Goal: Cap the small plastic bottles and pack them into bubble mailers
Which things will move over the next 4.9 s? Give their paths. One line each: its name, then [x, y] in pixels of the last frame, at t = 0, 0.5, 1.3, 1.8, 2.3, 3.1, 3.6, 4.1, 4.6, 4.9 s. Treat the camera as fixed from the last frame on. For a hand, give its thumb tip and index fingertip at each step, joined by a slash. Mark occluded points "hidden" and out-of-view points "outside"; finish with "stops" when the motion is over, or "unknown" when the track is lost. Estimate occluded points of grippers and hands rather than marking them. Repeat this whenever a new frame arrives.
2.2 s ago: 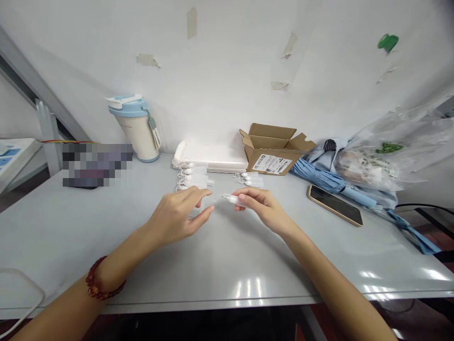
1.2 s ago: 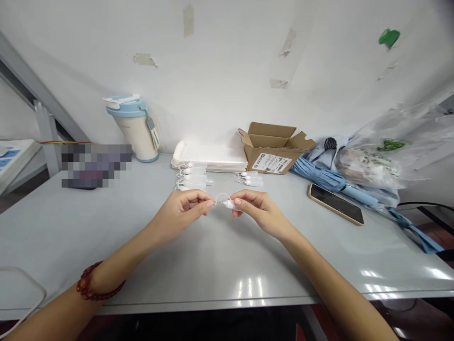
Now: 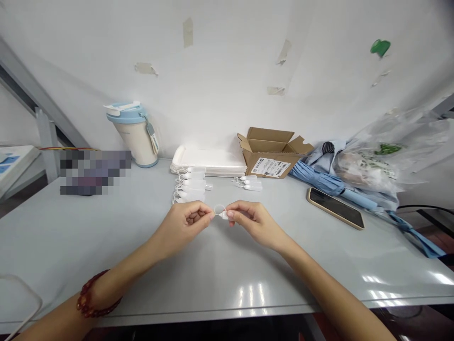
small clear plastic bottle with white tethered cap: [227, 215] [226, 216] [225, 219] [224, 217] [192, 192] [190, 198] [190, 203] [190, 202] [189, 204] hidden
small clear plastic bottle with white tethered cap: [253, 188] [253, 188] [253, 188] [253, 188] [253, 188] [250, 187] [250, 189] [251, 189] [251, 194] [246, 195]
left hand: [214, 214]/[214, 222] [212, 211]/[212, 224] [216, 220]/[214, 229] [208, 215]/[204, 222] [177, 189]/[173, 197] [179, 198]/[178, 205] [178, 203]/[179, 208] [177, 201]/[176, 201] [178, 184]/[174, 190] [197, 209]/[194, 216]
right hand: [228, 213]/[223, 219] [228, 212]/[223, 220] [225, 217]/[221, 224] [225, 217]/[222, 217] [250, 191]/[248, 188] [254, 192]/[250, 187] [254, 192]/[250, 188] [255, 192]/[250, 187] [251, 194]/[249, 192] [244, 197]/[244, 195]

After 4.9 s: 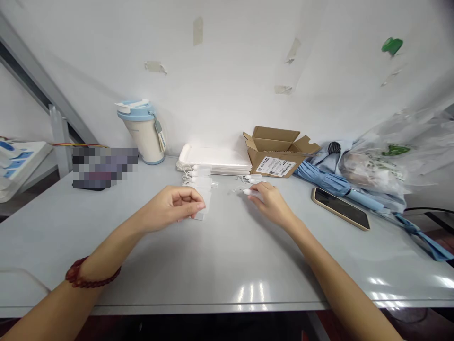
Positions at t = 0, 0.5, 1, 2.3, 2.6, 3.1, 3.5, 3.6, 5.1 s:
small clear plastic bottle with white tethered cap: [252, 192] [237, 205] [235, 206] [231, 210] stops
left hand: [205, 205]/[200, 212] [214, 208]/[215, 208] [214, 214]/[213, 217] [216, 208]/[214, 220] [216, 208]/[212, 221] [215, 208]/[214, 219] [218, 209]/[214, 221] stops
right hand: [249, 195]/[248, 193] [236, 211]/[234, 205] [235, 212]/[232, 207] [234, 217]/[228, 210] [234, 217]/[229, 210] [235, 217]/[228, 209] stops

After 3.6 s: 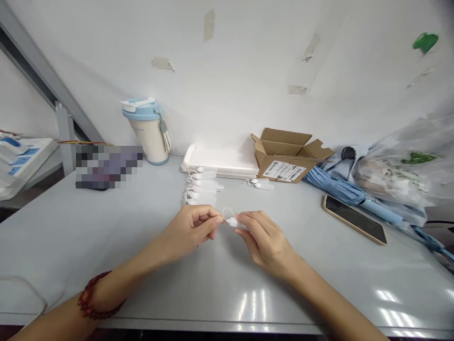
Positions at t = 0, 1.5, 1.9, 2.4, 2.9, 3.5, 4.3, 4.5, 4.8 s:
small clear plastic bottle with white tethered cap: [238, 223] [238, 223] [237, 222] [233, 215] [204, 174] [207, 176] stops
small clear plastic bottle with white tethered cap: [265, 187] [265, 187] [265, 187] [265, 187] [265, 187] [263, 186] [253, 194] [247, 201] [239, 212]
left hand: [225, 219]/[221, 231] [225, 220]/[223, 230] [224, 220]/[220, 228] [217, 211]/[214, 219] [190, 175]/[188, 178] [194, 175]/[194, 172] [202, 192]/[204, 188] [208, 199]/[211, 192] [214, 203]/[215, 212]
right hand: [242, 229]/[233, 221] [241, 229]/[234, 223] [239, 227]/[233, 220] [244, 221]/[237, 212] [261, 199]/[256, 192] [267, 193]/[261, 183] [258, 198]/[254, 192] [255, 204]/[247, 200] [250, 215]/[241, 209]

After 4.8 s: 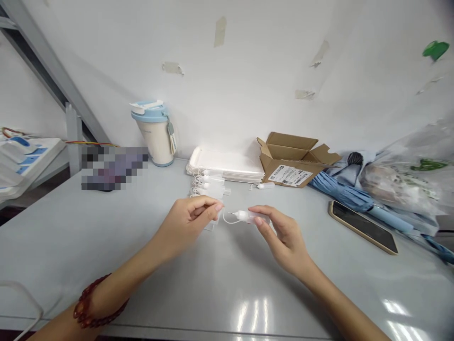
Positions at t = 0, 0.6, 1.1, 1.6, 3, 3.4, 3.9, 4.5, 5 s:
small clear plastic bottle with white tethered cap: [248, 217] [249, 218] [248, 220] [247, 222] [244, 220] [212, 175] [211, 166] [212, 173] [212, 173]
small clear plastic bottle with white tethered cap: [266, 186] [266, 186] [266, 186] [266, 186] [266, 186] [266, 186] [268, 191] [269, 193] [263, 201]
left hand: [222, 206]/[222, 216] [225, 209]/[221, 222] [225, 212]/[222, 224] [229, 220]/[224, 231] [227, 217]/[223, 226] [194, 175]/[192, 181] [195, 163]/[193, 168] [196, 169]/[195, 173] [209, 187]/[209, 186]
right hand: [258, 220]/[248, 213] [256, 221]/[247, 214] [254, 222]/[245, 214] [254, 224]/[245, 219] [248, 225]/[242, 217] [265, 199]/[261, 187] [273, 194]/[266, 187] [270, 193]/[266, 191] [262, 204]/[259, 199]

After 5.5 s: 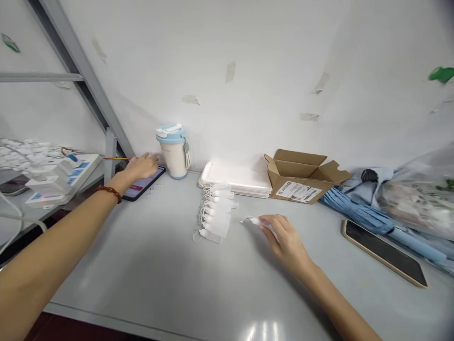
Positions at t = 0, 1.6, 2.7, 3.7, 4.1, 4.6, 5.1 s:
small clear plastic bottle with white tethered cap: [260, 222] [257, 214] [272, 241] [269, 240] [267, 241] [264, 247] [266, 248]
left hand: [155, 166]/[156, 157] [147, 174]/[148, 171] [242, 219]/[243, 229] [241, 219]/[242, 231] [242, 225]/[240, 238] [245, 231]/[241, 246] [249, 237]/[249, 231]
right hand: [264, 226]/[259, 222] [269, 225]/[265, 219] [262, 232]/[256, 226] [262, 232]/[257, 226] [264, 234]/[258, 226] [264, 239]/[254, 234] [263, 240]/[255, 234]

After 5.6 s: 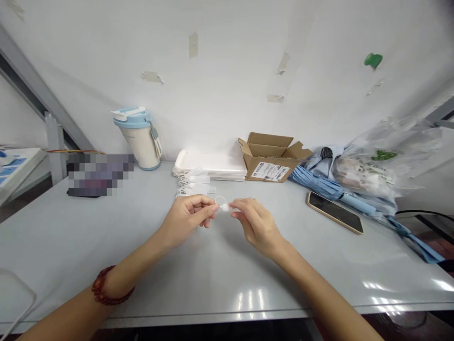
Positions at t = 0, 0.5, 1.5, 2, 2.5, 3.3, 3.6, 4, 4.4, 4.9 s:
small clear plastic bottle with white tethered cap: [230, 207] [231, 207] [244, 190] [242, 195] stops
left hand: [219, 206]/[217, 214] [218, 206]/[219, 212] [188, 186]/[187, 191] [179, 198]/[176, 196] [179, 205]/[177, 204] [179, 206]/[178, 208] [183, 201]/[179, 206] [182, 195]/[177, 200] [180, 200]/[178, 204] [183, 186]/[173, 195]
right hand: [237, 212]/[227, 207] [238, 211]/[229, 207] [248, 195]/[243, 190] [244, 199]/[238, 192] [245, 201]/[239, 193] stops

